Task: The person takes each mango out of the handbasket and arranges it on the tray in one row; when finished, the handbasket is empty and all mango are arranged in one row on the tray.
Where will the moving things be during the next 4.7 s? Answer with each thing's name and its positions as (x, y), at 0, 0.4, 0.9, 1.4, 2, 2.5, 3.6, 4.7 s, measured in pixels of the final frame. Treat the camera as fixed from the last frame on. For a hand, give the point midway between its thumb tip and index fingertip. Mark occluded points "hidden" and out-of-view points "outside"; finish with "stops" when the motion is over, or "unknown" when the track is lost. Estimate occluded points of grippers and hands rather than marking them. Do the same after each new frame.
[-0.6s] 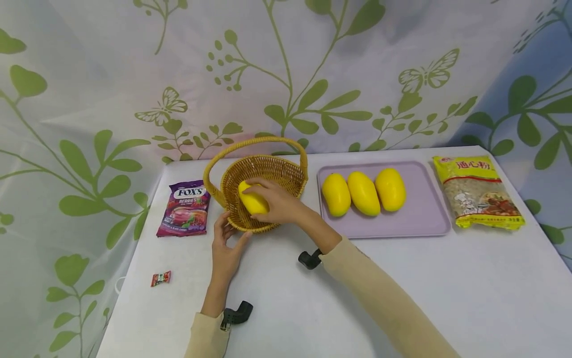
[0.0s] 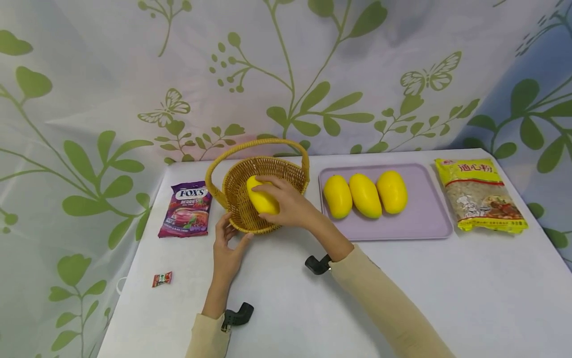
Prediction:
yellow mango: (263, 196) (271, 192) (284, 195) (308, 192) (350, 184) (379, 179) (424, 185) (421, 192)
right hand: (260, 203) (268, 200) (282, 203) (306, 201) (349, 191) (379, 183) (425, 184) (422, 186)

